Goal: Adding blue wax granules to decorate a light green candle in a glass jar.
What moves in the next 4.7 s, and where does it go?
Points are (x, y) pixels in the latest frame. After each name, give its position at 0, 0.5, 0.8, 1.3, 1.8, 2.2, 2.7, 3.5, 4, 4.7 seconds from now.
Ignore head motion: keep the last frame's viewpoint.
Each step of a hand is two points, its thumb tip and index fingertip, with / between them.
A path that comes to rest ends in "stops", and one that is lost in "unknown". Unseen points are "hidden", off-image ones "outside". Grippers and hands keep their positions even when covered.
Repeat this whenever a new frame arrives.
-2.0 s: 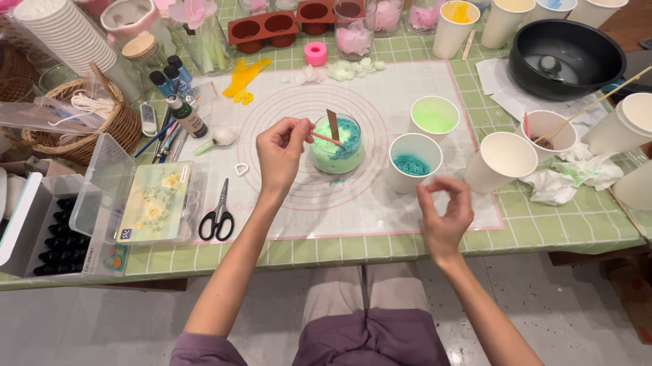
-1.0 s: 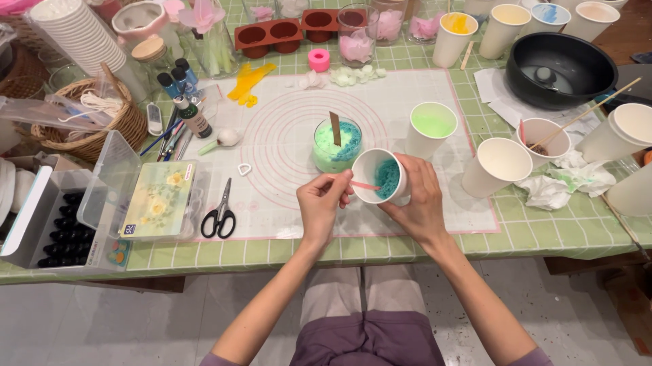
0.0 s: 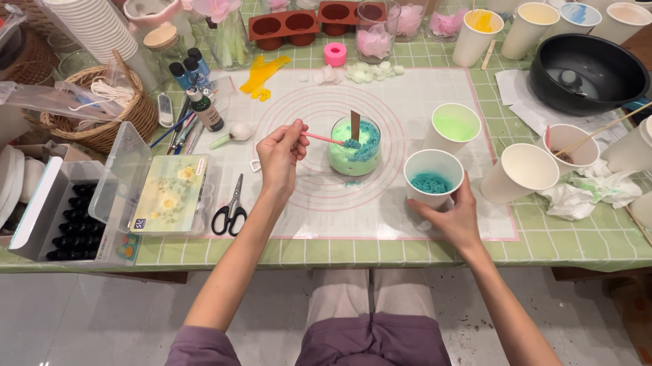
small pink spoon: (326, 139) (329, 141) (330, 140) (326, 134) (323, 121) (402, 174) (400, 192) (322, 134) (321, 134) (318, 126)
paper cup of blue wax granules: (433, 179) (433, 179) (433, 177) (437, 178) (438, 177) (416, 188) (420, 186) (445, 184) stops
left hand: (296, 122)/(305, 129) (300, 124)/(311, 132) (302, 122)/(311, 131) (301, 115)/(309, 124) (294, 106)/(305, 115) (394, 173)/(398, 171) (384, 182)/(385, 188) (296, 119)/(299, 126) (305, 116)/(306, 124) (300, 112)/(300, 115)
right hand: (411, 203)/(437, 167) (411, 203)/(437, 166) (412, 201)/(437, 166) (415, 201)/(442, 167) (418, 198)/(444, 167) (409, 211)/(427, 165) (410, 206)/(434, 165) (425, 206)/(448, 169) (448, 245)/(468, 227) (328, 165)/(390, 119)

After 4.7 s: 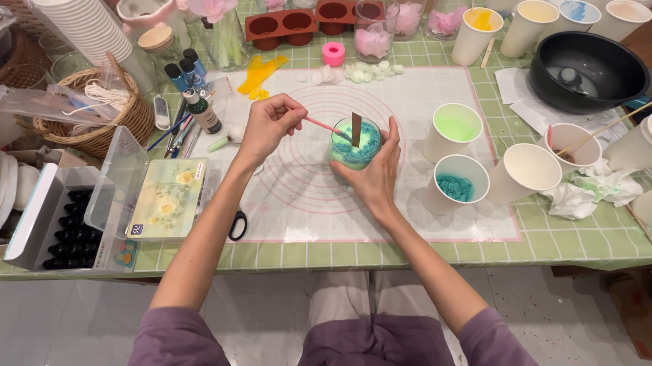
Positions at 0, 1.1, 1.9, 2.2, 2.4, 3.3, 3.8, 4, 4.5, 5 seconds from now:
small pink spoon: (322, 125) (338, 139) (337, 136) (337, 134) (337, 136) (334, 140) (338, 143) (341, 141) (332, 129) (411, 188)
paper cup of blue wax granules: (456, 185) (456, 185) (456, 185) (456, 185) (456, 185) (456, 185) (456, 185) (456, 185) (454, 186) (413, 185)
left hand: (303, 111)/(303, 114) (323, 128)/(323, 130) (321, 125)/(323, 129) (320, 124)/(321, 128) (320, 126)/(321, 129) (317, 125)/(319, 129) (327, 126)/(324, 130) (329, 125)/(327, 129) (306, 115)/(309, 120) (399, 186)/(397, 184)
right hand: (332, 165)/(397, 117) (347, 174)/(396, 117) (349, 173)/(394, 118) (349, 173)/(395, 119) (351, 173)/(395, 118) (347, 171)/(394, 112) (373, 204)/(387, 184) (422, 221)/(418, 216) (426, 207)/(471, 175) (407, 208)/(432, 165)

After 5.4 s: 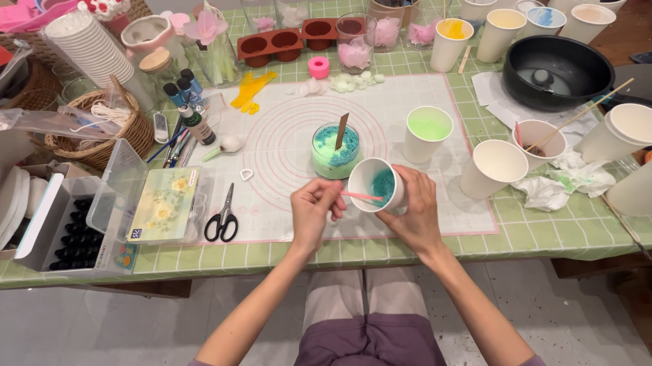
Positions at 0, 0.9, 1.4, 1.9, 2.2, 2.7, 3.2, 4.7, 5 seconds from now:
small pink spoon: (359, 195) (308, 146) (307, 148) (305, 146) (304, 148) (303, 144) (306, 141) (402, 188) hidden
paper cup of blue wax granules: (377, 186) (406, 179) (407, 179) (408, 179) (417, 174) (422, 177) (422, 177) (410, 178) (398, 175)
left hand: (338, 184)/(341, 192) (284, 133)/(286, 141) (286, 139)/(287, 144) (286, 136)/(288, 141) (285, 134)/(287, 140) (286, 126)/(287, 131) (294, 119)/(293, 125) (398, 184)/(394, 183) (421, 195)/(419, 191)
right hand: (374, 208)/(393, 167) (391, 204)/(414, 171) (393, 204)/(417, 171) (394, 205)/(418, 170) (399, 200)/(424, 165) (403, 199)/(426, 166) (402, 199)/(424, 168) (398, 208)/(412, 172) (381, 254)/(393, 231)

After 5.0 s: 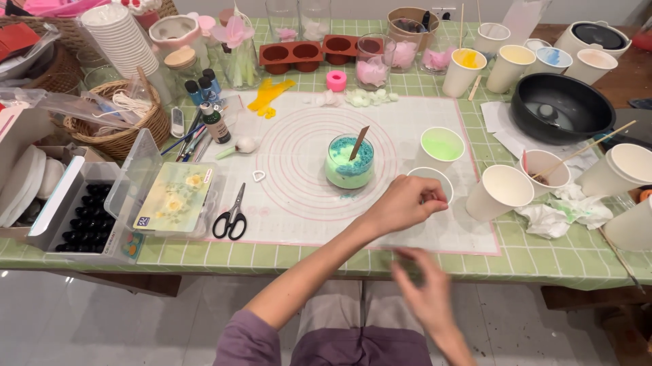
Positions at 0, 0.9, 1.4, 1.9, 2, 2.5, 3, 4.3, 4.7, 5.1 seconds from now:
small pink spoon: hidden hidden hidden (426, 184) (419, 176) (416, 187) (414, 199) (356, 168) (332, 150) (339, 156)
paper cup of blue wax granules: (432, 188) (432, 188) (432, 188) (432, 188) (432, 188) (426, 189) (425, 198) (396, 174) (413, 174) (416, 176)
left hand: (444, 206)/(441, 203) (461, 203)/(459, 197) (459, 201)/(455, 198) (427, 175)/(429, 176) (415, 165)/(421, 166) (419, 180)/(423, 179) (400, 191)/(409, 192) (327, 160)/(336, 160) (309, 144)/(318, 146) (317, 153)/(325, 157)
right hand: (395, 262)/(408, 240) (337, 177)/(379, 144) (335, 173)/(379, 145) (353, 213)/(372, 183) (367, 233)/(372, 220) (408, 216)/(432, 182) (410, 217)/(433, 183) (384, 203)/(409, 168) (400, 203)/(428, 172) (402, 204)/(430, 173)

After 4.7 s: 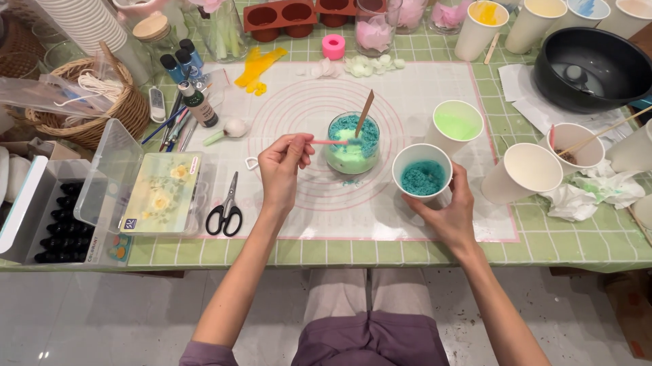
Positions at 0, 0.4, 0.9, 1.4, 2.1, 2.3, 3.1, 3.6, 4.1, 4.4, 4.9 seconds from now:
small pink spoon: (326, 142) (334, 149) (331, 149) (329, 148) (391, 172) (394, 186) (353, 165) (327, 144) (326, 148) (321, 148) (325, 141)
paper cup of blue wax granules: (422, 175) (425, 177) (427, 179) (426, 182) (414, 183) (410, 188) (393, 182) (421, 182) stops
left hand: (300, 138)/(311, 139) (309, 148)/(319, 151) (305, 147)/(313, 152) (304, 139)/(314, 146) (366, 167)/(376, 170) (380, 185)/(387, 187) (320, 148)/(333, 154) (293, 132)/(305, 137) (299, 141)/(308, 150) (293, 139)/(302, 148) (298, 123)/(307, 133)
right hand: (406, 198)/(437, 162) (408, 200)/(439, 163) (409, 200)/(441, 165) (408, 202)/(439, 165) (399, 201)/(425, 164) (401, 206)/(427, 168) (380, 207)/(407, 164) (406, 208)/(435, 168) (405, 207)/(434, 168) (405, 205)/(434, 166) (402, 205)/(432, 164)

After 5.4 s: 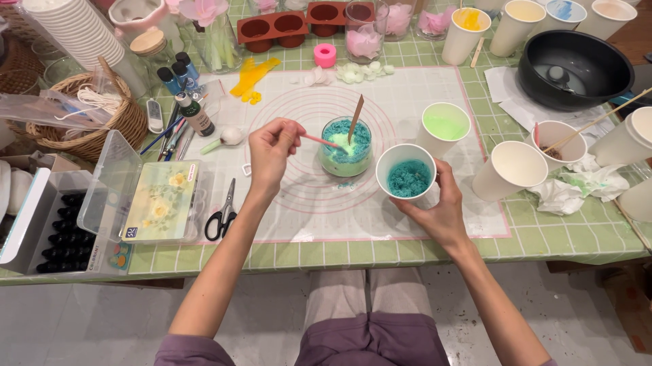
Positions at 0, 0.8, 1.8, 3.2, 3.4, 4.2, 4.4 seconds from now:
small pink spoon: (320, 140) (399, 187) (375, 173) (312, 136) stops
paper cup of blue wax granules: (406, 176) (416, 192) (408, 179) (441, 175) stops
left hand: (294, 123)/(302, 134) (393, 194)/(398, 190) (338, 160)/(352, 165) (282, 113)/(292, 124) (282, 113)/(292, 124) (288, 111)/(296, 126) (287, 108)/(295, 123)
right hand: (393, 201)/(419, 159) (397, 200)/(431, 169) (392, 202)/(420, 166) (324, 174)/(369, 128) (332, 177)/(367, 127) (336, 178)/(365, 129) (337, 179)/(364, 128)

